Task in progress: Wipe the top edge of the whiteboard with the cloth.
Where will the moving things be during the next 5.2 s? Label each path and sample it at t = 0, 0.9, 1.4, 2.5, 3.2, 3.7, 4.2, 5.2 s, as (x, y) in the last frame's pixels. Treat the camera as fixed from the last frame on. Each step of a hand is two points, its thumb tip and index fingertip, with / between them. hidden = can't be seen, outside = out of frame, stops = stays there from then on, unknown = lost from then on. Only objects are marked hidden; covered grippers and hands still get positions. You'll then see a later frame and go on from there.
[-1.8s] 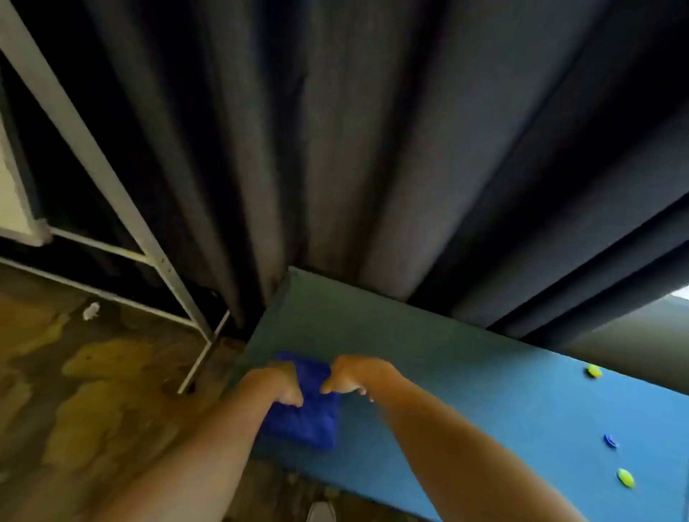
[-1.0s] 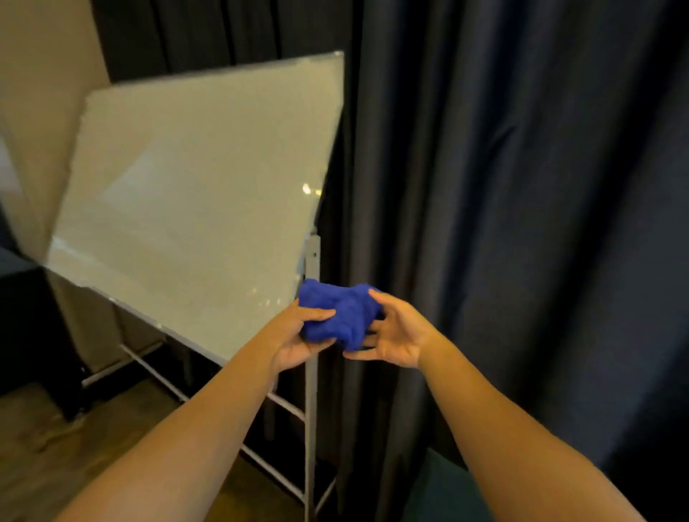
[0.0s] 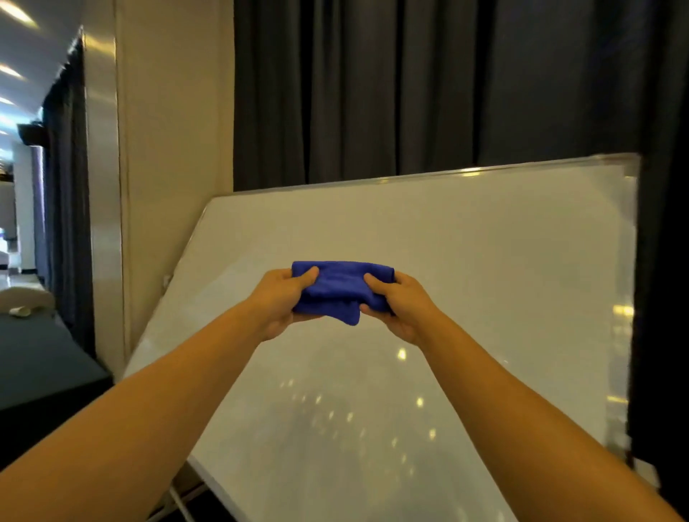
blue cloth: (342, 288) (335, 192) (345, 184) (378, 186) (408, 188) (478, 184) (578, 173) (595, 307)
left hand: (317, 270)/(324, 274) (321, 186)/(325, 184) (335, 180)/(333, 183) (330, 209)/(325, 185) (388, 199)/(367, 182) (469, 209)/(446, 179) (471, 220)/(457, 184) (524, 277)/(539, 222)
right hand: (365, 278)/(361, 274) (346, 186)/(348, 181) (325, 199)/(325, 179) (367, 190)/(379, 172) (388, 202)/(397, 182) (460, 200)/(465, 176) (552, 183)/(583, 158) (560, 304)/(622, 304)

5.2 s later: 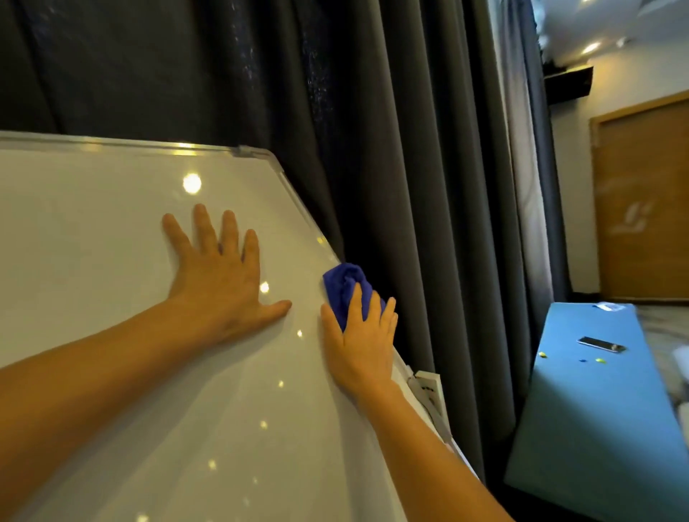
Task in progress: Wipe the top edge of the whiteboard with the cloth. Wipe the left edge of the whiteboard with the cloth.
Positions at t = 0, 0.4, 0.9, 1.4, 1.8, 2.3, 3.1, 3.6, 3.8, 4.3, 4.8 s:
blue cloth: (351, 295) (367, 337) (474, 496) outside outside (442, 477) (509, 519) outside outside outside outside
left hand: (293, 296)/(249, 221) (341, 326)/(320, 263) (381, 411)/(368, 324) (381, 457)/(390, 375) (375, 465)/(389, 382) (355, 449)/(369, 377) (430, 483)/(420, 402) outside outside outside outside
right hand: (327, 308)/(359, 282) (333, 341)/(358, 308) (439, 460)/(465, 448) outside/(497, 517) outside/(491, 507) (424, 469)/(426, 462) outside/(486, 489) outside outside outside outside

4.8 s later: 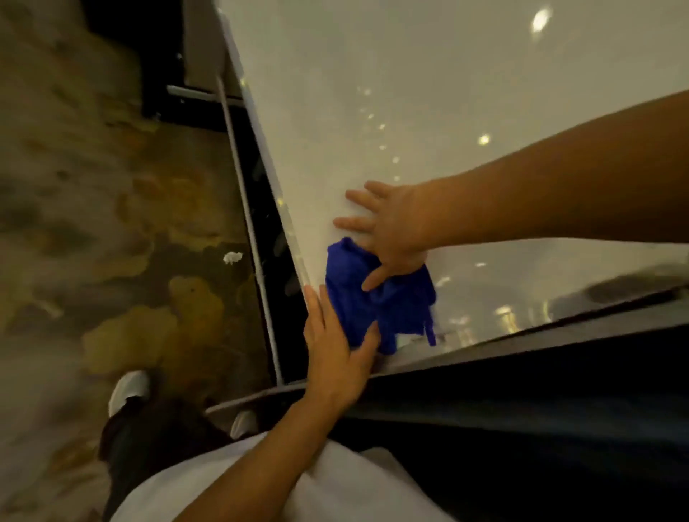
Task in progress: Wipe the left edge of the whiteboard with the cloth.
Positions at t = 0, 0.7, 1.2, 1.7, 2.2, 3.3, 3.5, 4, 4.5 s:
blue cloth: (377, 298) (304, 257) (288, 232) (289, 227) (287, 280) (295, 250) (277, 183) (223, 143) (216, 132)
left hand: (378, 321)/(326, 280) (346, 308)/(292, 300) (381, 307)/(314, 308) (399, 299)/(326, 299) (398, 288)/(329, 289) (385, 247)/(332, 252) (376, 229)/(326, 234) (303, 193)/(281, 214) (283, 153)/(258, 174)
right hand: (364, 286)/(343, 231) (310, 305)/(277, 285) (278, 274)/(263, 259) (270, 286)/(289, 259) (293, 325)/(294, 304) (312, 228)/(304, 230) (300, 200)/(295, 197) (251, 148)/(241, 144) (237, 141)/(226, 137)

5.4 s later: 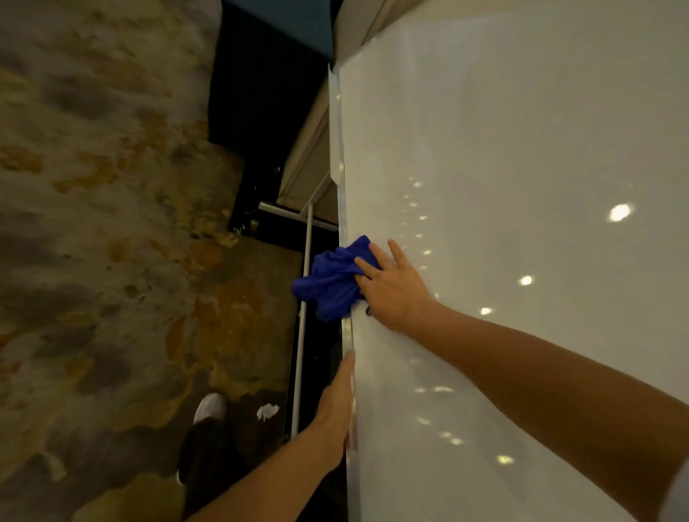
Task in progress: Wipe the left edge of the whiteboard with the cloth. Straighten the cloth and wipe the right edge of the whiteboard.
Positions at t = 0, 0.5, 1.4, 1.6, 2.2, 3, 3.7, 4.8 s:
blue cloth: (338, 279) (329, 186) (342, 71) (334, 70) (336, 71) (341, 14) outside outside
left hand: (364, 346)/(369, 376) (323, 217)/(351, 258) (333, 94)/(354, 113) (323, 72)/(341, 85) (332, 54)/(347, 76) (352, 8)/(356, 22) outside outside
right hand: (363, 306)/(356, 273) (342, 190)/(339, 171) (346, 93)/(351, 84) (325, 81)/(324, 70) (328, 76)/(338, 60) outside outside outside

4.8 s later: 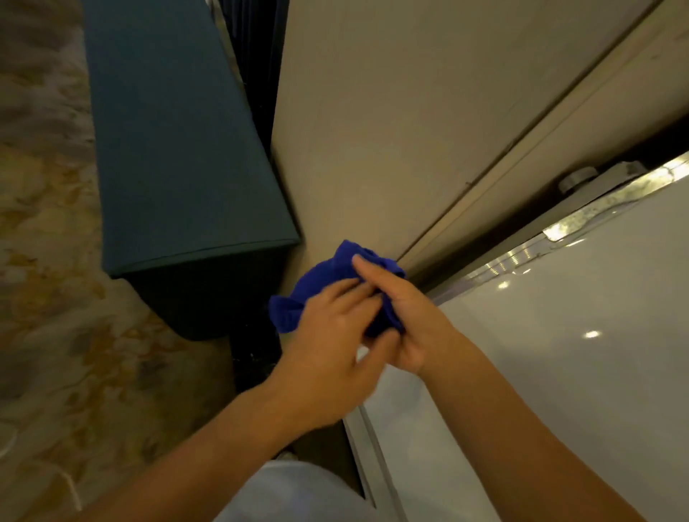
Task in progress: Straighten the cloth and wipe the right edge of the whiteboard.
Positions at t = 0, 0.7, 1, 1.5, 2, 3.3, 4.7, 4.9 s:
blue cloth: (339, 291) (371, 328) (358, 341) (389, 315) (534, 235) outside outside outside
left hand: (399, 331)/(409, 312) (319, 340)/(361, 356) (314, 343)/(352, 360) (319, 331)/(356, 354) (401, 307)/(402, 327) outside outside outside
right hand: (352, 265)/(329, 273) (353, 363)/(348, 324) (332, 401)/(330, 342) (353, 365)/(371, 311) (470, 278)/(505, 236) outside outside outside

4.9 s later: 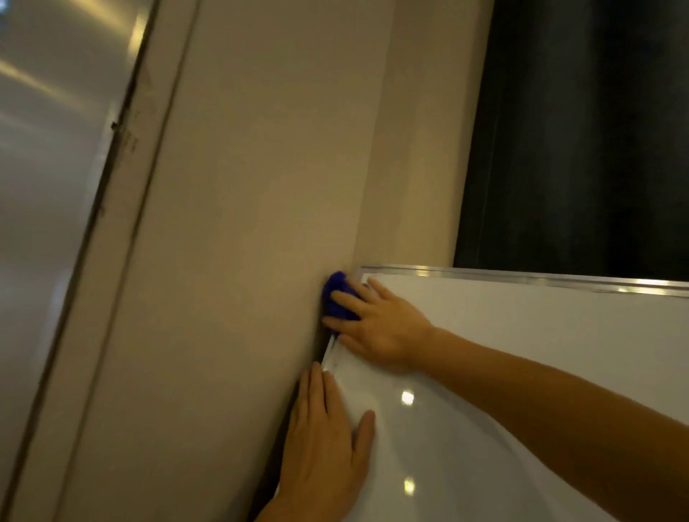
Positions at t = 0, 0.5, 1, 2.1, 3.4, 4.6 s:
blue cloth: (341, 301) (403, 254) (468, 278) outside outside hidden
left hand: (370, 403)/(320, 359) (381, 320)/(347, 284) (449, 298)/(424, 257) outside outside unknown
right hand: (341, 329)/(325, 309) (389, 283)/(387, 258) (465, 295)/(452, 268) outside outside unknown

